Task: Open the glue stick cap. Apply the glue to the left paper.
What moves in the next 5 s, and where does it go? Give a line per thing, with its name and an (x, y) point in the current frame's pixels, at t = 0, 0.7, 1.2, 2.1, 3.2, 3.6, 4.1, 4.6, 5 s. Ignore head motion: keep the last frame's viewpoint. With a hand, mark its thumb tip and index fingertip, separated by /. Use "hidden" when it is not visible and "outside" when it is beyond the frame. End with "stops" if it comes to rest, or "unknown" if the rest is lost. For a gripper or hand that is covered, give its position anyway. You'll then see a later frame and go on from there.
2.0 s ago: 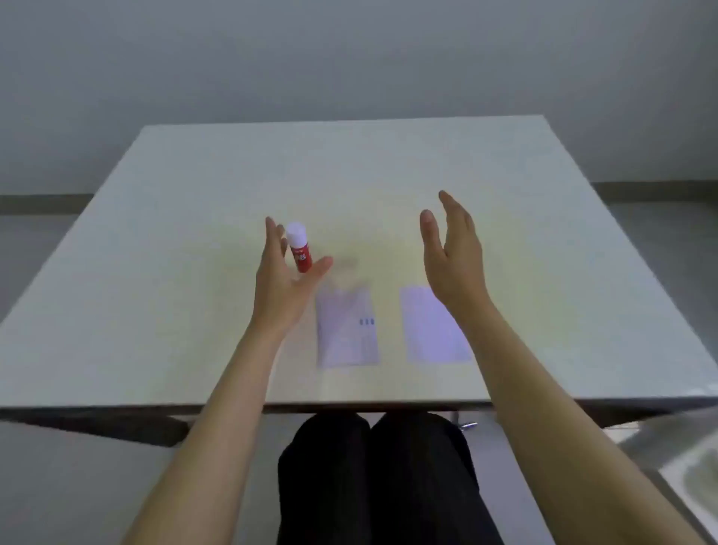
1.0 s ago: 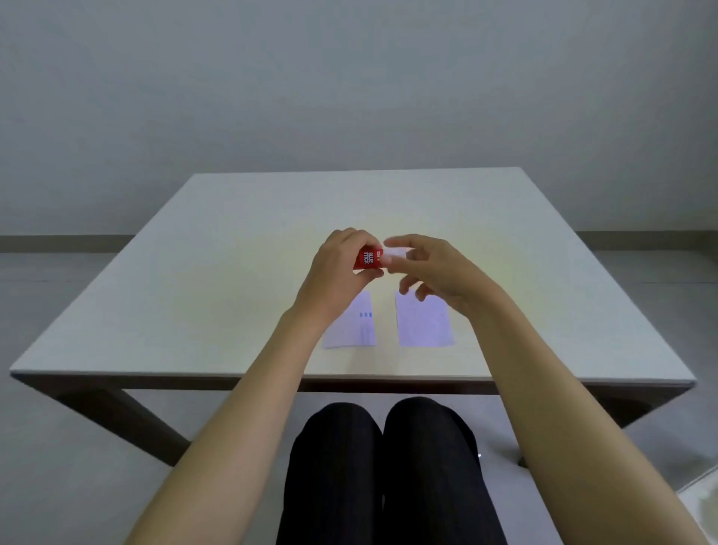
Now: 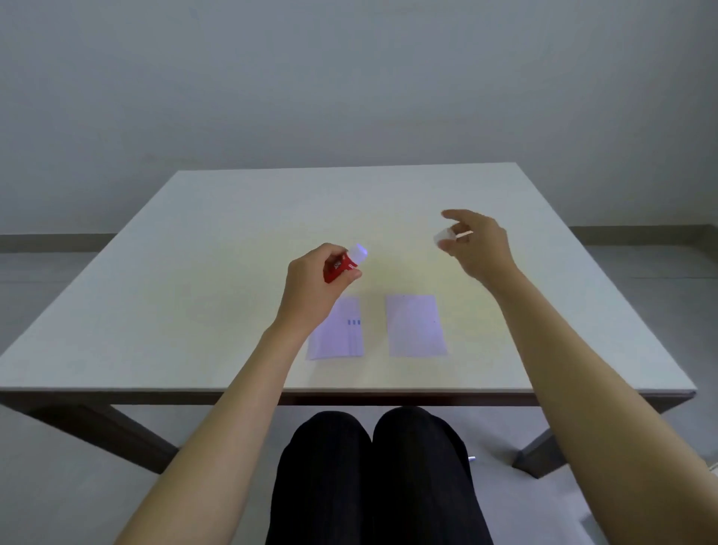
red glue stick: (340, 266) (355, 251) (356, 248) (342, 245) (368, 282) (341, 296) (334, 312) (338, 317) (346, 326)
white glue stick cap: (445, 237) hidden hidden hidden (436, 268) stops
left hand: (357, 269)/(349, 257) (357, 241)/(347, 247) (364, 240)/(352, 242) (348, 240)/(338, 241) (322, 342)/(320, 293) (325, 346)/(322, 291) stops
right hand: (441, 240)/(439, 223) (389, 261)/(395, 233) (386, 247)/(375, 279) (374, 252)/(363, 261) (356, 279)/(355, 283) (329, 300)/(334, 298) (324, 321)/(323, 318) (324, 327)/(324, 324) (332, 338)/(333, 334)

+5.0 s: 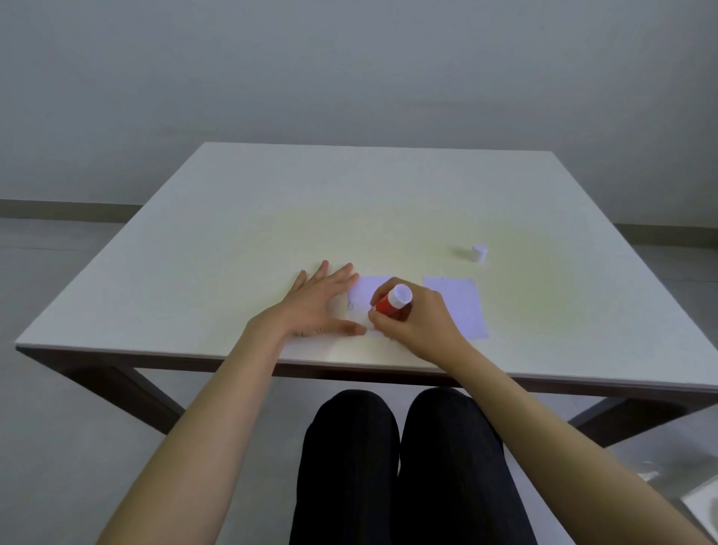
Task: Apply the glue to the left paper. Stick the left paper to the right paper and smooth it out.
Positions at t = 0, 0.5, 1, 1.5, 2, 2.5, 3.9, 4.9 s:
red glue stick: (390, 303) (420, 298) (439, 286) (400, 266) (418, 269) (367, 246) (322, 233) (338, 231)
printed paper slip: (372, 307) (372, 307) (372, 307) (372, 307) (372, 307) (372, 307) (375, 302) (435, 264)
left hand: (364, 327)/(357, 270) (362, 328)/(357, 271) (362, 327)/(357, 271) (362, 328)/(357, 271) (368, 300)/(366, 258) (370, 242)/(379, 255) (331, 236)/(309, 218) (413, 278)/(419, 284)
right hand: (375, 314)/(377, 311) (405, 306)/(407, 303) (424, 293)/(425, 290) (388, 274)/(390, 271) (413, 266)/(409, 270) (416, 268)/(392, 281) (342, 346)/(365, 309) (475, 294)/(474, 296)

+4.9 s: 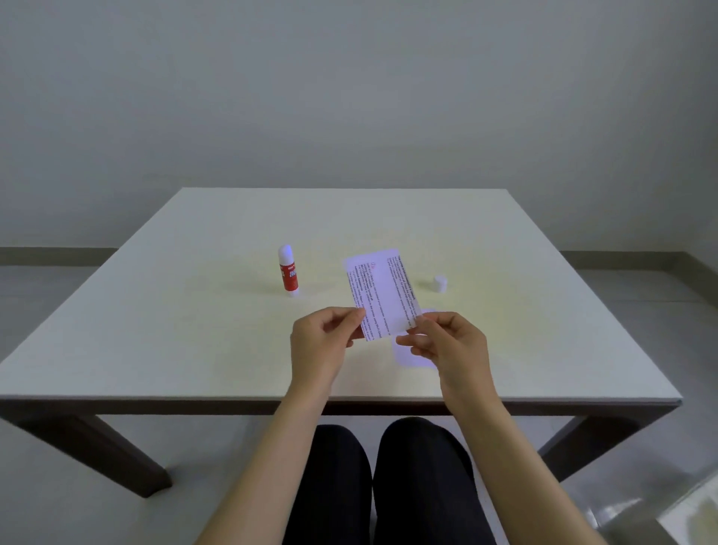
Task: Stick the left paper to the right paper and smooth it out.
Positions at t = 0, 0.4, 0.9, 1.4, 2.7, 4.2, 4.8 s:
printed paper slip: (383, 294) (405, 319) (406, 328) (407, 333) (371, 330) stops
left hand: (360, 308)/(365, 314) (385, 323)/(381, 338) (387, 328)/(384, 341) (387, 339)/(379, 343) (364, 349)/(362, 304) stops
right hand: (418, 320)/(416, 322) (433, 342)/(438, 353) (436, 353)/(440, 362) (434, 356)/(442, 354) (401, 372)/(396, 348) (367, 323)/(383, 289) (352, 385)/(370, 332)

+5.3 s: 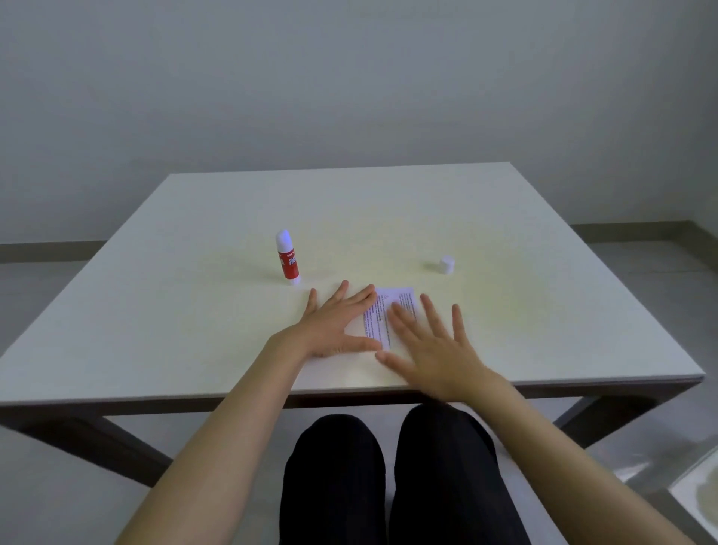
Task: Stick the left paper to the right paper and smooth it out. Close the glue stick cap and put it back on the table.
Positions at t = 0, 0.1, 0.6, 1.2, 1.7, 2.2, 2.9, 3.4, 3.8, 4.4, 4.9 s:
red glue stick: (288, 258) (288, 258) (288, 258) (288, 258) (314, 258) (360, 252) (379, 258) (381, 259) (351, 267) (358, 273) (359, 285)
white glue stick cap: (447, 265) (447, 265) (447, 265) (447, 265) (447, 265) (447, 265) (447, 265) (447, 265) (447, 265) (407, 251) (388, 278)
left hand: (384, 343)/(376, 288) (384, 344)/(377, 288) (381, 344)/(376, 287) (309, 273)/(273, 245) (314, 254)/(319, 256) (359, 252)/(368, 239) (376, 251)/(384, 239) (381, 253)/(387, 242) (368, 273)/(376, 248) (380, 280)/(378, 259) (380, 290)/(368, 272)
right hand: (380, 354)/(391, 300) (383, 326)/(403, 285) (355, 342)/(377, 290) (381, 327)/(392, 273) (397, 294)/(393, 280) (370, 274)/(363, 298) (385, 294)/(405, 294) (392, 291)/(401, 287) (430, 277)/(437, 238) (413, 255)/(410, 235) (392, 264)/(400, 287)

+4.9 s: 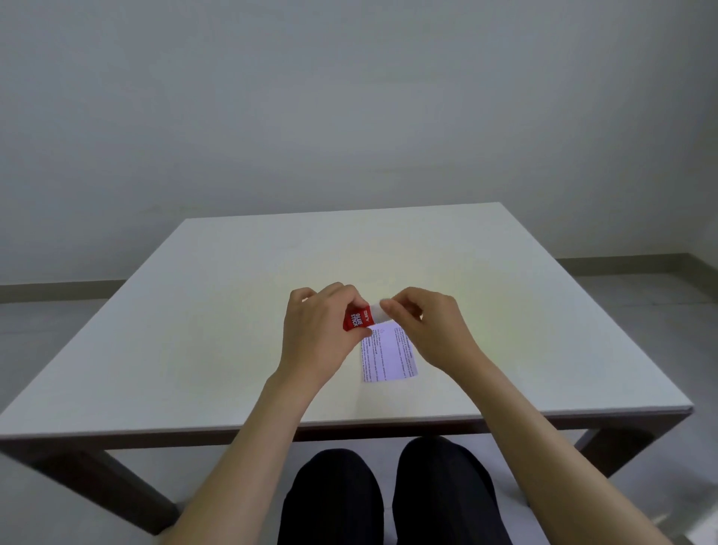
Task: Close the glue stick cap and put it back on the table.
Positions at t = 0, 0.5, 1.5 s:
red glue stick: (353, 320) (354, 324) (304, 300)
white glue stick cap: (380, 314) (378, 319) (301, 279)
left hand: (373, 325)/(361, 308) (366, 329)/(353, 317) (319, 293)/(294, 296)
right hand: (383, 300)/(392, 321) (375, 307)/(379, 313) (390, 350)/(388, 323)

